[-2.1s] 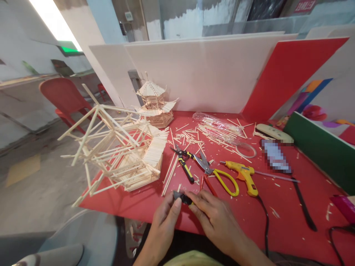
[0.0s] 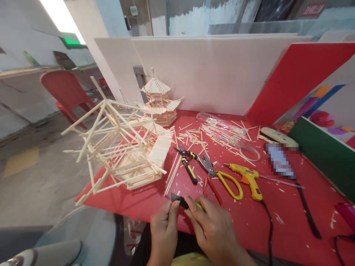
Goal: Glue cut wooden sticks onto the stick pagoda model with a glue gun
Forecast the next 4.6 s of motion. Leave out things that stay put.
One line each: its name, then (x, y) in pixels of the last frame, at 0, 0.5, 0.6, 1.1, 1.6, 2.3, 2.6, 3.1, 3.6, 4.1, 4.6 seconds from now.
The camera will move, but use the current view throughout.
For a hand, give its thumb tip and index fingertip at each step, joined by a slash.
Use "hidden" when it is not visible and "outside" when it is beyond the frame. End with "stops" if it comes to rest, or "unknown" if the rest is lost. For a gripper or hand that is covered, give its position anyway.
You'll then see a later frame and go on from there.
yellow utility knife: (190, 205) (194, 197) (187, 203) (177, 205) (177, 205) (183, 194) (186, 205) (180, 207) (175, 201) (171, 199) (169, 199)
short wooden stick: hidden hidden (171, 193) (162, 204) (165, 202) (168, 192) (172, 199) stops
right hand: (189, 213)/(184, 196) (196, 205)/(192, 185) (193, 206)/(189, 187) (171, 214)/(170, 208) (170, 216)/(165, 218) (189, 193)/(187, 184) (196, 205)/(188, 197) (192, 210)/(184, 198) (196, 213)/(182, 197) stops

